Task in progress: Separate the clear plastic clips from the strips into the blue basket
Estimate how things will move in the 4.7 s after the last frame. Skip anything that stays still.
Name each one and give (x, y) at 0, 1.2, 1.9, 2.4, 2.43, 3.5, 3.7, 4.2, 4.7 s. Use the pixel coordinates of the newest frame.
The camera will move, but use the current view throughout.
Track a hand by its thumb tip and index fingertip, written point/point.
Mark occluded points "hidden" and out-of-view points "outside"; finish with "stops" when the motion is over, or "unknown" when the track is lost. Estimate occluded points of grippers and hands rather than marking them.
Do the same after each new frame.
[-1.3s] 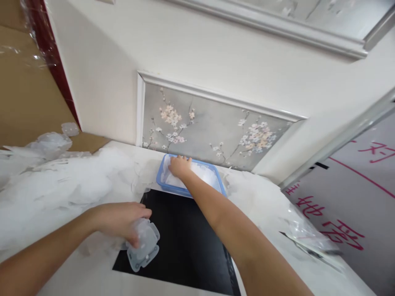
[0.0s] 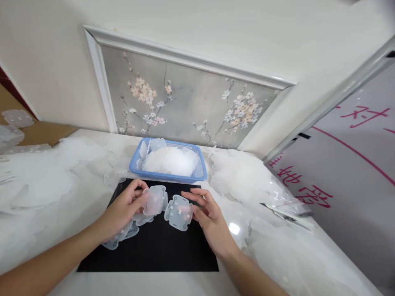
clear square plastic clip: (155, 200) (157, 204) (160, 205) (159, 204) (160, 205) (170, 212) (174, 217) (184, 230) (189, 251)
clear square plastic clip: (179, 212) (190, 201) (190, 206) (234, 181) (240, 178) hidden hidden hidden hidden
clear square plastic clip: hidden hidden hidden hidden hidden (147, 211) (141, 211) (149, 219) (156, 234)
left hand: (153, 191)/(149, 191) (157, 194)/(157, 202) (159, 201)/(159, 195) (153, 211)/(159, 194) (152, 213)/(160, 195) (144, 210)/(157, 195) (133, 194)/(144, 186) (137, 210)/(149, 195) (160, 216)/(156, 220)
right hand: (192, 202)/(192, 193) (199, 194)/(193, 197) (208, 190)/(195, 197) (225, 180)/(226, 187) (231, 176)/(231, 182) (174, 205)/(168, 202) (158, 207)/(154, 199) (160, 213)/(161, 203) (159, 224)/(168, 222)

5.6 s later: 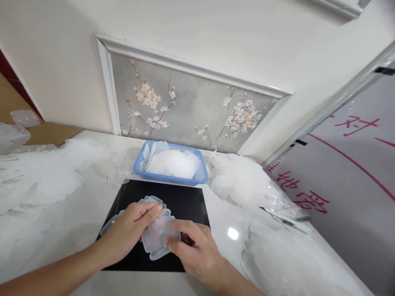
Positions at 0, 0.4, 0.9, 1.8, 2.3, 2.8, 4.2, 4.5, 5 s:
clear square plastic clip: (160, 235) (162, 234) (162, 234) (163, 234) (162, 235) (160, 238) (156, 253) stops
left hand: (164, 204)/(148, 225) (165, 202)/(158, 221) (162, 208)/(156, 222) (162, 212)/(156, 220) (163, 209)/(156, 222) (164, 205)/(151, 222) (172, 223)/(164, 241) (172, 225)/(164, 244) (173, 227)/(163, 245)
right hand: (173, 237)/(164, 245) (174, 235)/(166, 244) (176, 234)/(171, 248) (176, 232)/(174, 247) (177, 232)/(173, 246) (175, 234)/(172, 246) (177, 236)/(166, 234) (179, 238)/(167, 239) (180, 236)/(168, 244)

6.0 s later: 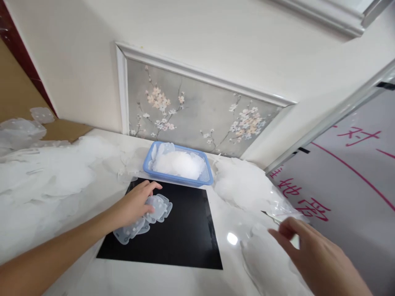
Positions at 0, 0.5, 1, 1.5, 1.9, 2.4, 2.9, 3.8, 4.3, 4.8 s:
clear square plastic clip: (158, 206) (164, 200) (165, 199) (166, 193) (168, 198) (174, 205) (177, 214) (198, 213) (191, 214) (201, 228)
clear square plastic clip: hidden (187, 216) (187, 206) (187, 201) (193, 201) (190, 206) (186, 210) (200, 218) (193, 216) (203, 230)
clear square plastic clip: hidden (160, 213) (160, 213) (160, 213) (160, 213) (160, 213) (160, 213) (163, 209) (171, 207) (176, 205)
left hand: (152, 206)/(161, 192) (164, 203)/(168, 191) (154, 209)/(169, 188) (170, 195)/(170, 193) (168, 187)/(173, 195) (169, 186)/(182, 203) (170, 192)/(184, 216) (159, 202)/(166, 192) (169, 195)/(172, 190) (131, 225)/(146, 203)
right hand: (266, 232)/(279, 241) (187, 208)/(187, 195) (195, 200)/(196, 195) (189, 200)/(192, 206) (204, 187)/(192, 189) (201, 189)/(186, 194) (189, 205)/(180, 202) (186, 207)/(189, 200) (183, 215)/(178, 198) (187, 200)/(181, 205)

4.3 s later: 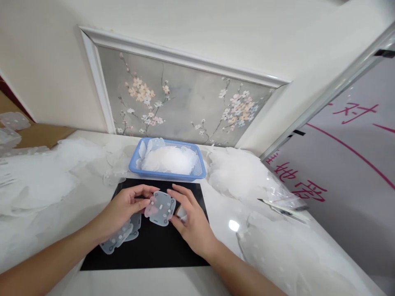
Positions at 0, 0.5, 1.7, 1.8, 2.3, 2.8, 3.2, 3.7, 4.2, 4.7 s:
clear square plastic clip: (181, 214) (191, 228) (180, 239) (185, 233) (193, 226) (190, 208) (187, 195) hidden hidden hidden
clear square plastic clip: (183, 216) (193, 230) (182, 242) (188, 236) (195, 228) (192, 210) (190, 196) hidden hidden hidden
clear square plastic clip: (160, 208) (165, 206) (177, 237) (182, 232) (190, 226) (187, 207) (185, 193) hidden hidden hidden
clear square plastic clip: (130, 228) (127, 225) (154, 215) (168, 201) (176, 210) (179, 200) (181, 191) hidden hidden hidden
clear square plastic clip: (111, 243) (110, 242) (151, 202) (148, 204) (145, 194) (152, 208) (164, 176) hidden hidden hidden
left hand: (155, 197)/(160, 190) (117, 233)/(134, 207) (151, 191)/(163, 188) (148, 187)/(162, 186) (140, 182)/(156, 178) (146, 185)/(169, 191) (119, 159)/(124, 155) (125, 155)/(119, 150) (120, 172)/(119, 176) (156, 213)/(156, 207)
right hand: (173, 215)/(166, 198) (175, 200)/(170, 205) (168, 217)/(163, 215) (173, 205)/(172, 199) (184, 193)/(182, 204) (168, 222)/(155, 217) (170, 165)/(171, 169) (160, 138)/(161, 139) (123, 210)/(122, 208) (161, 216)/(161, 207)

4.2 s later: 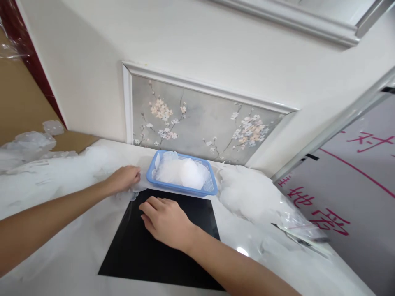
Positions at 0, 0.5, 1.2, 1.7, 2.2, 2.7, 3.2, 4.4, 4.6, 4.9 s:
clear square plastic clip: hidden (168, 223) (167, 211) (172, 209) (167, 211) (168, 211) (168, 211) (198, 238) (212, 245) (202, 239)
clear square plastic clip: hidden (179, 228) (193, 215) (195, 214) (194, 214) (195, 215) (196, 216) (193, 230) (215, 247) (204, 242)
clear square plastic clip: hidden (141, 192) (141, 192) (141, 192) (141, 192) (141, 192) (141, 192) (144, 189) (148, 195) (168, 222)
left hand: (139, 179)/(137, 182) (175, 222)/(173, 216) (161, 221)/(166, 189) (170, 215)/(174, 204) (169, 206)/(169, 206) (160, 195)/(169, 202) (165, 216)/(168, 201) (149, 191)/(148, 180) (157, 194)/(152, 183) (163, 216)/(168, 196)
right hand: (144, 215)/(143, 214) (179, 226)/(178, 217) (204, 214)/(200, 207) (207, 225)/(202, 204) (203, 225)/(201, 204) (198, 220)/(199, 206) (206, 209)/(206, 219) (200, 216)/(196, 221) (196, 219)/(209, 233) (190, 233)/(189, 214)

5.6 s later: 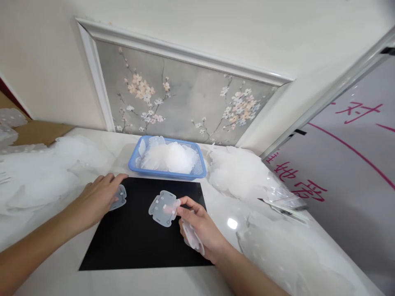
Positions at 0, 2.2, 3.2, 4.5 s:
clear square plastic clip: (192, 236) hidden (193, 247) (190, 246)
clear square plastic clip: (195, 238) hidden (196, 249) (193, 248)
clear square plastic clip: (117, 197) (146, 213) (133, 228) hidden
clear square plastic clip: hidden hidden (149, 244) (150, 207)
left hand: (121, 192)/(129, 182) (148, 207)/(134, 214) (147, 203)/(149, 208) (144, 184)/(155, 192)

